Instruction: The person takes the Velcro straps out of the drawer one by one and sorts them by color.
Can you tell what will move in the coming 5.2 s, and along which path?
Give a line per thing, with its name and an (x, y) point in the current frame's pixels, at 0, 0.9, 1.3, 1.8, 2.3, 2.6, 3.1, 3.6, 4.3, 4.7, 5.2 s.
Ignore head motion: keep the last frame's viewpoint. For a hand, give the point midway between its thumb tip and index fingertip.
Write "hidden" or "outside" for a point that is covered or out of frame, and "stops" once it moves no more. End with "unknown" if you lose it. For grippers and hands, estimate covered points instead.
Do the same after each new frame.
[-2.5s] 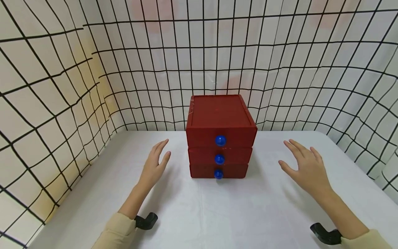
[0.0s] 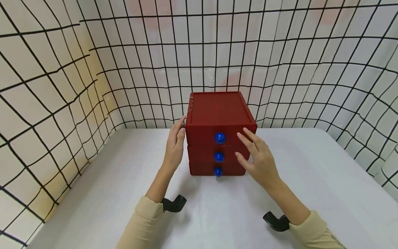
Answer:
red top drawer with blue knob: (221, 135) (221, 135) (221, 135) (221, 135) (221, 135) (221, 136) (222, 137) (222, 139) (222, 142) stops
right hand: (240, 144) (226, 142) (222, 141) (219, 142) (219, 141) (219, 142) (219, 146) (220, 148) (220, 150) stops

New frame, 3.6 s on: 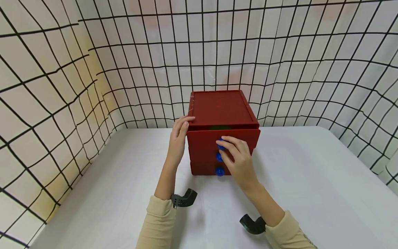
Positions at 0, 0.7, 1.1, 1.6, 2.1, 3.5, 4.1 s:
red top drawer with blue knob: (223, 139) (223, 141) (223, 142) (224, 144) (225, 147) (225, 151) (226, 152)
right hand: (221, 148) (221, 149) (220, 150) (221, 152) (222, 156) (222, 161) (223, 163)

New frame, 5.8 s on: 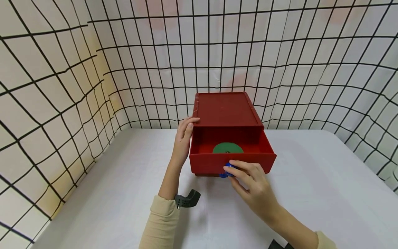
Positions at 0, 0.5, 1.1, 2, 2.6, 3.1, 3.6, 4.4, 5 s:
right hand: (230, 173) (232, 180) (231, 182) (240, 172) (243, 144) (240, 141) (228, 150) (225, 162) (223, 160)

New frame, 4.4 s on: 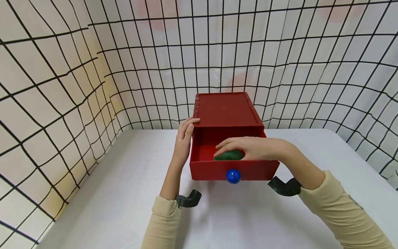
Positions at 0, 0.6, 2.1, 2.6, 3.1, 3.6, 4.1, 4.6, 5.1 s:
green Velcro strap roll: (229, 156) (228, 154) (242, 142) (250, 141) (260, 140) (277, 142) (295, 144) (297, 152) (297, 154)
right hand: (226, 162) (224, 160) (240, 146) (247, 143) (259, 144) (276, 145) (292, 147) (293, 154) (293, 154)

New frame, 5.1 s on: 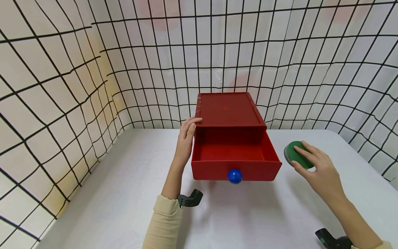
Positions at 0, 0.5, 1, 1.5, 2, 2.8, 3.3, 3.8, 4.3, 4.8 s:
green Velcro strap roll: (300, 155) (300, 158) (304, 160) (311, 164) (314, 168) stops
right hand: (295, 155) (295, 157) (300, 158) (308, 160) (311, 164) (311, 166) (311, 166) (308, 159) (292, 150) (284, 153)

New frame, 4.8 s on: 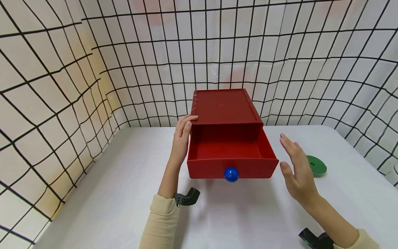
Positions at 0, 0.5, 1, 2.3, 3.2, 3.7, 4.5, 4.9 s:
red top drawer with blue knob: (232, 167) (232, 167) (232, 167) (230, 153) (227, 138) (226, 135) stops
right hand: (282, 150) (269, 167) (252, 170) (248, 154) (243, 137) (243, 134) (242, 134) (240, 142)

